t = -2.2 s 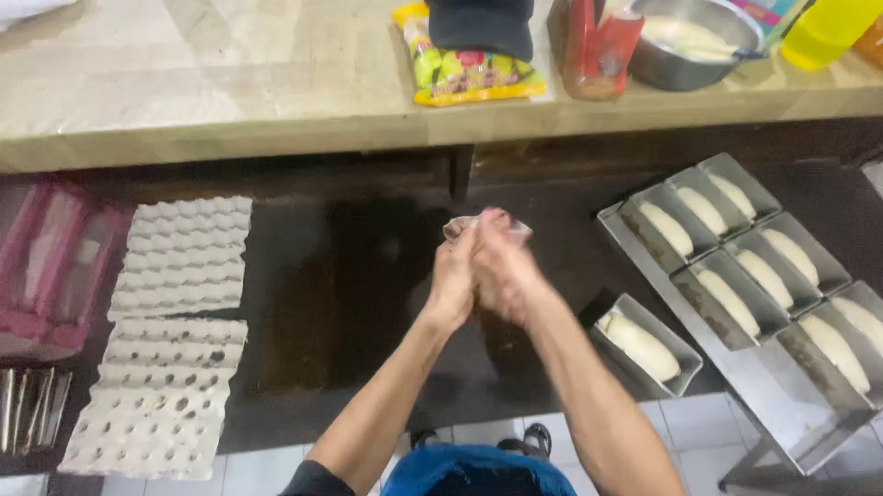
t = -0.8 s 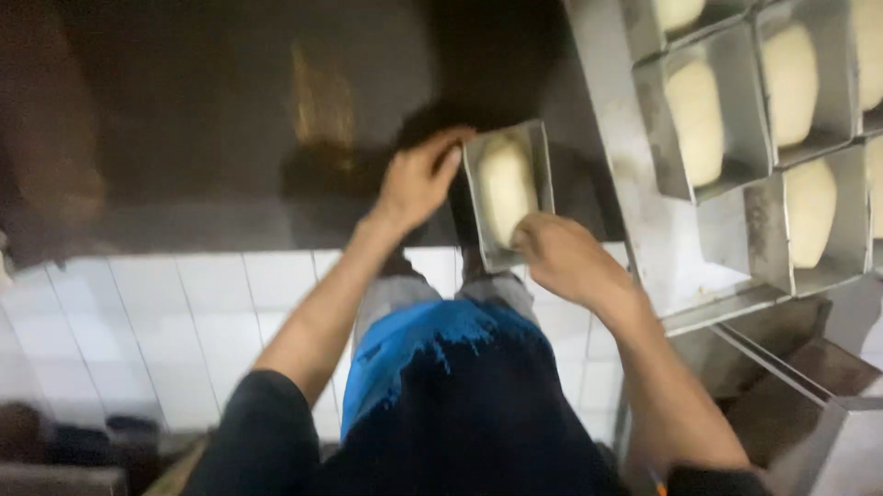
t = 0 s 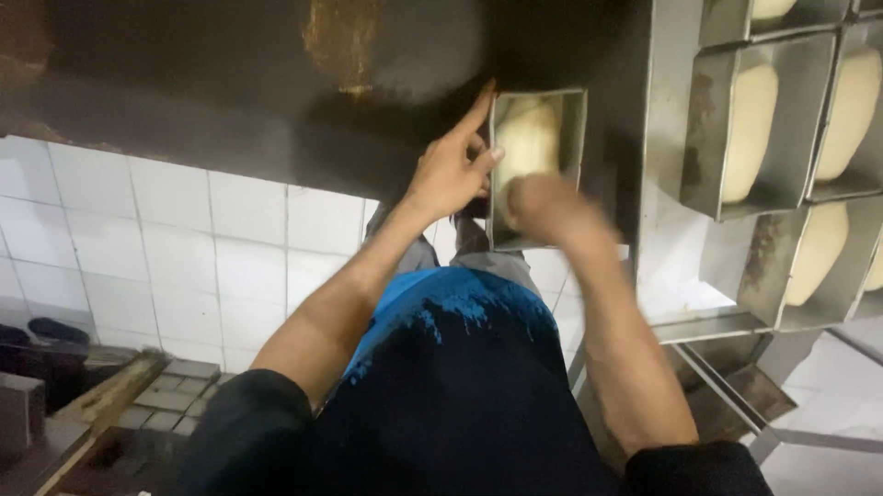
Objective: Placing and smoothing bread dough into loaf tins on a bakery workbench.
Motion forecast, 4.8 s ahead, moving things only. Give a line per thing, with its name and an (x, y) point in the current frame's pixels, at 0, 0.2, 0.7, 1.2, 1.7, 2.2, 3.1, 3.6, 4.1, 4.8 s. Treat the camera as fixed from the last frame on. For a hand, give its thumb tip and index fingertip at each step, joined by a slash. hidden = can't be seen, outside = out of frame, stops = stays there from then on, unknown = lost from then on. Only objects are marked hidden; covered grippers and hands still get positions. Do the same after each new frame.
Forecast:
metal loaf tin with dough: (535, 168) (539, 157) (536, 144) (530, 163) (534, 153) (528, 144) (530, 165) (532, 166) (528, 156) (522, 166)
left hand: (497, 149)/(486, 79) (495, 137)/(477, 68) (482, 183)/(470, 124) (474, 184)/(463, 132) (476, 175)/(464, 129) (474, 181)/(467, 133) (476, 202)/(469, 155) (472, 183)/(465, 132) (478, 186)/(467, 139) (469, 194)/(460, 149)
right hand: (517, 215)/(520, 210) (513, 209)/(511, 211) (519, 177)/(506, 172) (517, 167)/(512, 163) (503, 212)/(510, 216) (484, 192)/(495, 180) (497, 153)/(504, 144) (495, 192)/(499, 187) (500, 221)/(498, 223) (507, 192)/(504, 187)

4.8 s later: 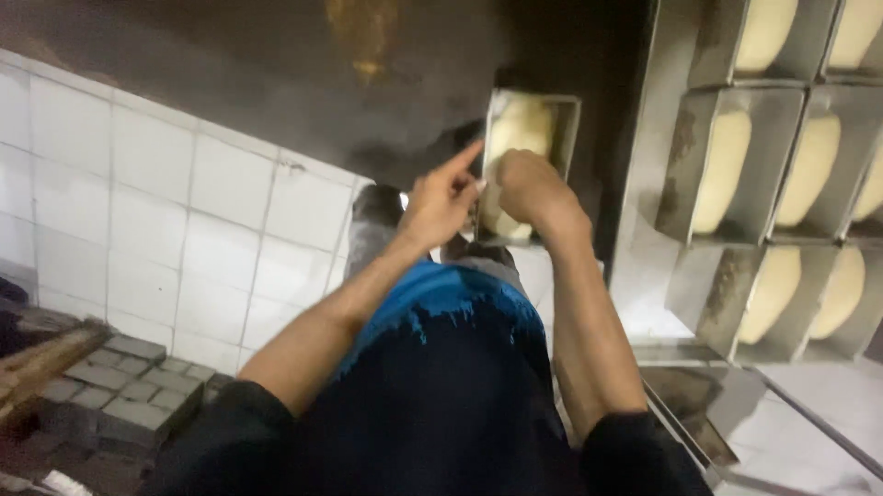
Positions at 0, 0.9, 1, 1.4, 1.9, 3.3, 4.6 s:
metal loaf tin with dough: (527, 168) (523, 128) (507, 135) (504, 165) (513, 171) (504, 161) (506, 150)
left hand: (481, 187)/(479, 141) (494, 105)/(480, 110) (474, 146)/(474, 135) (474, 188)/(460, 142) (477, 194)/(465, 144) (471, 176)/(454, 128) (460, 168)/(447, 120)
right hand: (513, 190)/(509, 186) (685, 218)/(673, 225) (608, 207)/(604, 202) (479, 151)/(479, 141) (484, 182)/(480, 172) (466, 167)/(481, 132) (470, 124)/(475, 116)

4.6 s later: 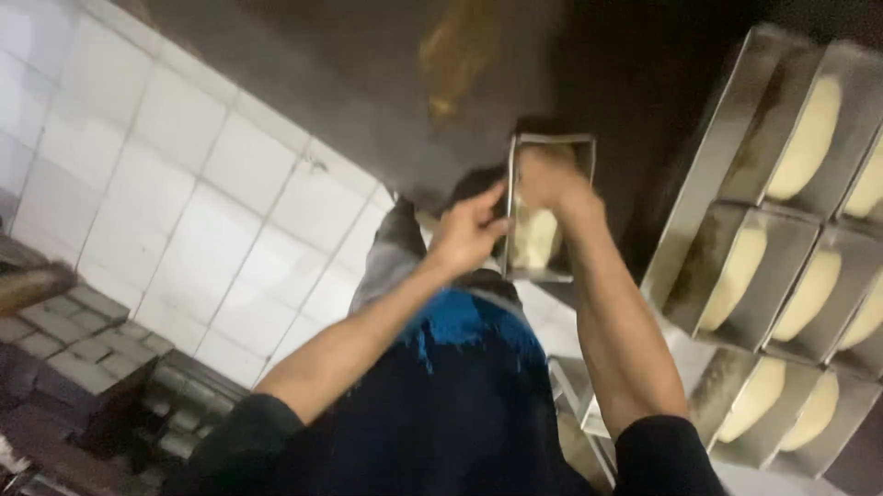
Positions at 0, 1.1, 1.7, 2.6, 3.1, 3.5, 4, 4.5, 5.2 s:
metal loaf tin with dough: (550, 207) (537, 191) (535, 190) (535, 201) (540, 197) (535, 198) (541, 193) (539, 197) (527, 202)
left hand: (509, 214)/(506, 167) (499, 207)/(492, 161) (500, 218)/(490, 176) (495, 226)/(488, 182) (502, 225)/(500, 182) (498, 223)/(497, 185) (496, 214)/(491, 176) (495, 213)/(489, 174) (489, 217)/(482, 177)
right hand: (518, 175)/(522, 168) (524, 249)/(521, 248) (523, 235)/(518, 227) (517, 200)/(516, 193) (507, 194)/(513, 183) (495, 213)/(498, 196) (514, 232)/(508, 237) (507, 243)/(511, 248) (497, 230)/(500, 236)

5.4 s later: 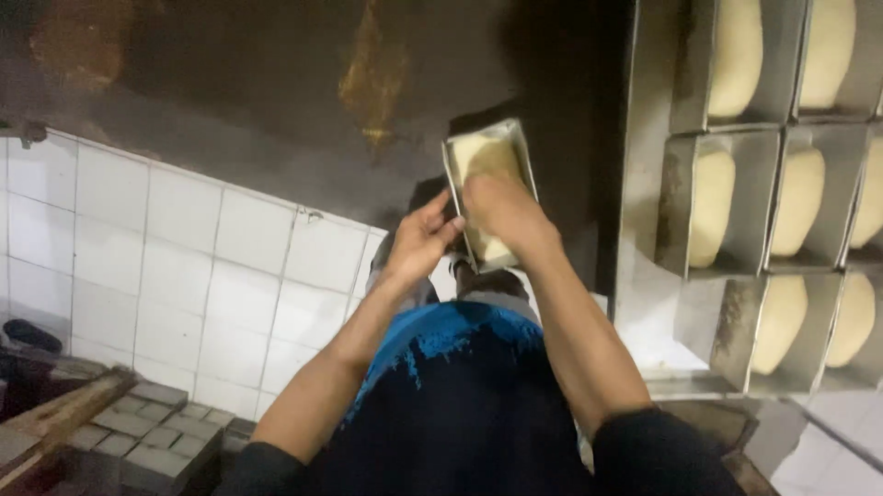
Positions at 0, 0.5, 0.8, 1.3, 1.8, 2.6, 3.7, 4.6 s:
metal loaf tin with dough: (494, 194) (497, 187) (503, 188) (488, 196) (499, 204) (515, 184) (490, 186) (502, 199)
left hand: (461, 216)/(449, 181) (471, 219)/(464, 181) (471, 217)/(454, 180) (505, 205)/(512, 200) (466, 217)/(458, 178) (485, 207)/(478, 165) (453, 203)/(449, 172) (467, 222)/(458, 198)
right hand: (472, 204)/(476, 205) (469, 180)/(470, 176) (495, 229)/(498, 217) (706, 255)/(695, 245) (497, 204)/(488, 198) (501, 237)/(502, 226) (455, 178)/(455, 174) (492, 197)/(489, 186)

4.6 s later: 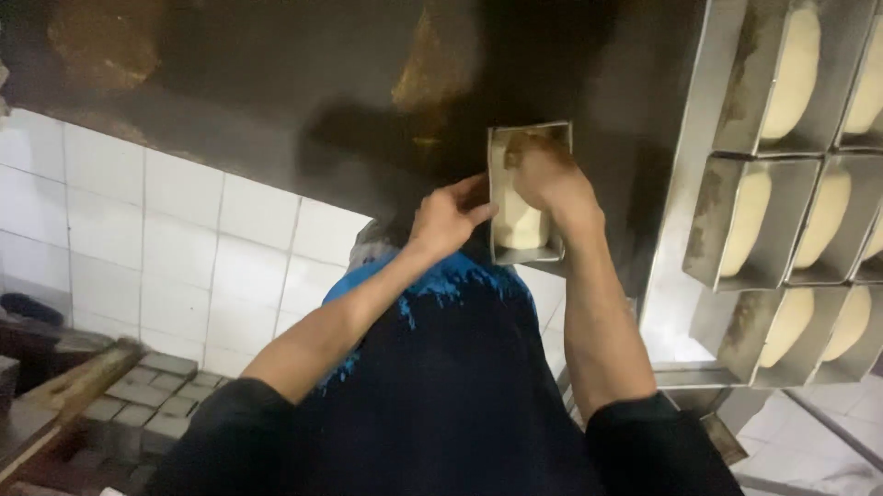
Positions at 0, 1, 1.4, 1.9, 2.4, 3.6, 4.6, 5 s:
metal loaf tin with dough: (530, 193) (527, 208) (524, 198) (519, 196) (520, 188) (521, 192) (507, 185) (504, 183)
left hand: (493, 217)/(484, 189) (489, 212)/(478, 179) (486, 214)/(478, 185) (482, 212)/(474, 181) (480, 205)/(469, 175) (478, 223)/(467, 175) (469, 221)/(457, 178) (468, 218)/(461, 174)
right hand: (518, 189)/(516, 176) (508, 172)/(507, 171) (502, 187)/(509, 191) (503, 233)/(503, 232) (493, 240)/(498, 241) (492, 202)/(495, 197) (512, 241)/(509, 249) (480, 231)/(485, 230)

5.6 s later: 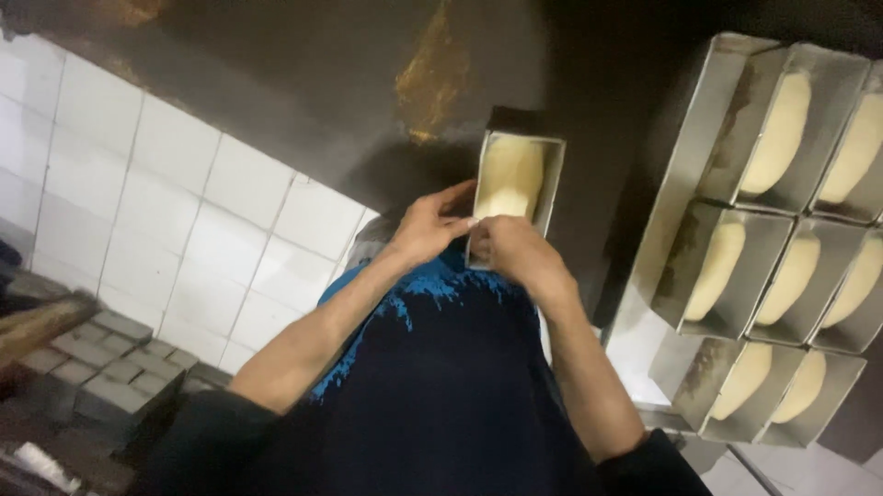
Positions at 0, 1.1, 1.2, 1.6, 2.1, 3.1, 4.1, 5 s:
left hand: (474, 221)/(475, 180) (471, 251)/(474, 193) (473, 245)/(470, 187) (471, 238)/(470, 181) (473, 239)/(474, 183) (479, 168)/(480, 155) (487, 216)/(478, 187) (474, 204)/(459, 171)
right hand: (482, 249)/(481, 244) (486, 183)/(480, 169) (491, 171)/(489, 157) (513, 242)/(510, 246) (473, 238)/(478, 222) (653, 258)/(643, 256) (480, 216)/(482, 207) (502, 209)/(490, 194)

